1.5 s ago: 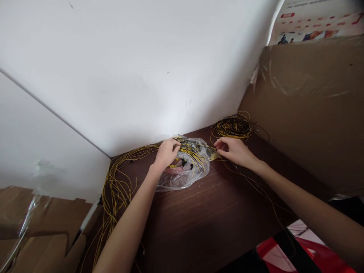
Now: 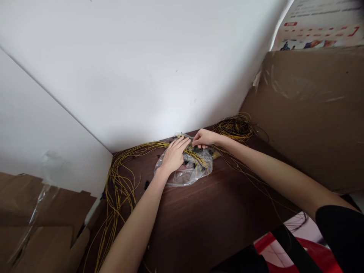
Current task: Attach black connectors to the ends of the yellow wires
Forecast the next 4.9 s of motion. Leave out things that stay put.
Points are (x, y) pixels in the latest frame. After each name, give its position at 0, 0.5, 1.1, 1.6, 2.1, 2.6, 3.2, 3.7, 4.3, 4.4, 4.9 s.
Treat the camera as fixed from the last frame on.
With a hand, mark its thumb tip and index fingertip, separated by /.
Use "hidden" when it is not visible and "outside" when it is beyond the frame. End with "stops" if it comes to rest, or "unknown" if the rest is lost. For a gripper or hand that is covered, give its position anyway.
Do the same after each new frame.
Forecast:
small bundle of long yellow wires: (242, 168) (245, 165) (247, 165) (246, 164) (247, 156) (245, 156) (243, 160) (246, 157) (254, 175) (255, 175) (254, 172)
left hand: (180, 153)/(191, 141) (181, 155)/(191, 142) (181, 154)/(191, 143) (181, 154)/(191, 143) (181, 153)/(191, 143) (186, 138)/(188, 138) (202, 137)/(203, 136) (201, 138)/(202, 138) (201, 138)/(202, 138) (201, 138)/(202, 139) (184, 128)/(189, 127)
right hand: (193, 146)/(195, 148) (216, 140)/(219, 143) (212, 149)/(215, 149) (212, 147)/(216, 149) (216, 137)/(220, 142) (215, 129)/(217, 135) (215, 135)/(216, 140) (262, 164)/(264, 174) (315, 218)/(310, 222) (316, 221)/(309, 220) (317, 214)/(326, 210)

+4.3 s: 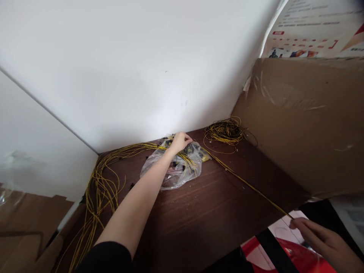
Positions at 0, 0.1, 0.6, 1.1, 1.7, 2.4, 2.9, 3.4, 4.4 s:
single yellow wire: hidden hidden hidden hidden (121, 231) (130, 203) (138, 176) (145, 192) (138, 181)
left hand: (192, 140)/(193, 141) (192, 141)/(193, 141) (173, 130)/(178, 129) (153, 173)/(159, 172) (113, 187)/(125, 180) (130, 192)/(137, 191) (125, 186)/(132, 181) (133, 189)/(141, 183) (126, 183)/(134, 179)
right hand: (296, 223)/(291, 227) (297, 227)/(291, 225) (297, 220)/(305, 217) (190, 171)/(185, 172) (122, 271)/(128, 242) (139, 195)/(139, 192) (180, 146)/(182, 143) (155, 174)/(153, 175) (155, 180)/(171, 190)

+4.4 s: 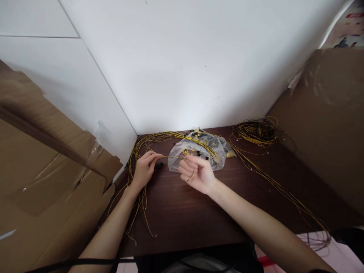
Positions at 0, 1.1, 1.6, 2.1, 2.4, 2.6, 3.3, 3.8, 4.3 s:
single yellow wire: (169, 157) (170, 163) (169, 159) (169, 152) (167, 148) (169, 158) (158, 202) (156, 202) (154, 202)
left hand: (159, 158)/(164, 157) (165, 164)/(171, 160) (160, 158)/(164, 156) (159, 157)/(162, 154) (157, 156)/(159, 154) (156, 155)/(158, 153) (162, 161)/(163, 160) (164, 163)/(163, 163) (163, 163)/(162, 164)
right hand: (186, 156)/(197, 169) (176, 167)/(170, 170) (177, 160)/(172, 165) (190, 153)/(184, 158) (197, 149)/(191, 153) (194, 150)/(189, 154) (171, 185)/(169, 193) (169, 187)/(168, 194) (169, 186)/(167, 194)

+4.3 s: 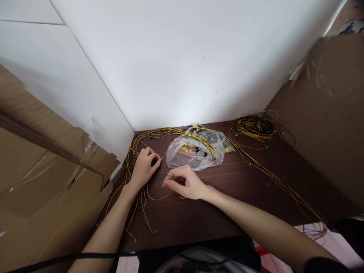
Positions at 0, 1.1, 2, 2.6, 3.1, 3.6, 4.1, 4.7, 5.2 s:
single yellow wire: (151, 199) (153, 201) (176, 158) (166, 156) (160, 175) (158, 175) (166, 158) (165, 190) (169, 193)
left hand: (161, 159)/(160, 161) (160, 158)/(158, 160) (168, 165)/(171, 170) (155, 151)/(156, 150) (156, 153)/(163, 155) (158, 155)/(165, 159) (154, 154)/(160, 157) (161, 155)/(164, 156) (165, 158)/(167, 158)
right hand: (166, 183)/(165, 190) (165, 182)/(163, 187) (193, 143)/(191, 142) (183, 163)/(184, 170) (180, 152)/(172, 154) (187, 148)/(183, 148) (191, 144)/(187, 145) (173, 160)/(169, 169) (170, 169)/(168, 177)

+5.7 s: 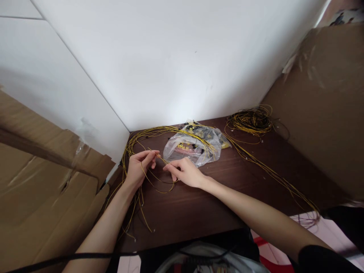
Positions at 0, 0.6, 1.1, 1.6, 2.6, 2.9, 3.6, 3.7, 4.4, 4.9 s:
single yellow wire: (163, 191) (159, 190) (159, 189) (159, 188) (158, 187) (158, 187) (158, 185) (158, 185) (167, 189) (165, 188)
left hand: (156, 153)/(159, 153) (155, 153)/(158, 152) (154, 152)/(157, 152) (153, 151)/(156, 151) (153, 151)/(156, 152) (154, 151)/(157, 152) (152, 150)/(155, 151) (152, 150)/(155, 151) (164, 158)/(167, 156) (162, 157)/(163, 155)
right hand: (167, 166)/(165, 175) (168, 160)/(172, 166) (169, 158)/(172, 163) (169, 156)/(175, 162) (168, 160)/(172, 161) (171, 157)/(172, 157) (171, 160)/(172, 157) (171, 159)/(172, 157) (167, 162)/(170, 163) (169, 161)/(171, 162)

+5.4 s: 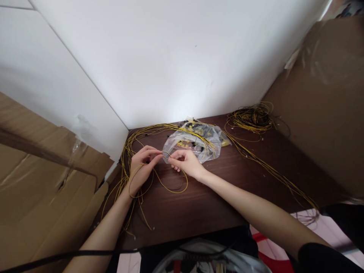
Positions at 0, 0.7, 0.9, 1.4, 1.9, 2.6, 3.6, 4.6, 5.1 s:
left hand: (163, 156)/(163, 155) (160, 155)/(161, 157) (159, 154)/(160, 157) (161, 158)/(163, 158) (161, 158)/(163, 157) (162, 155)/(163, 155) (166, 157)/(167, 161) stops
right hand: (167, 161)/(169, 162) (168, 157)/(171, 159) (174, 151)/(174, 144) (169, 161)/(163, 152) (167, 158)/(167, 159) (168, 156)/(170, 158) (169, 158)/(169, 162) stops

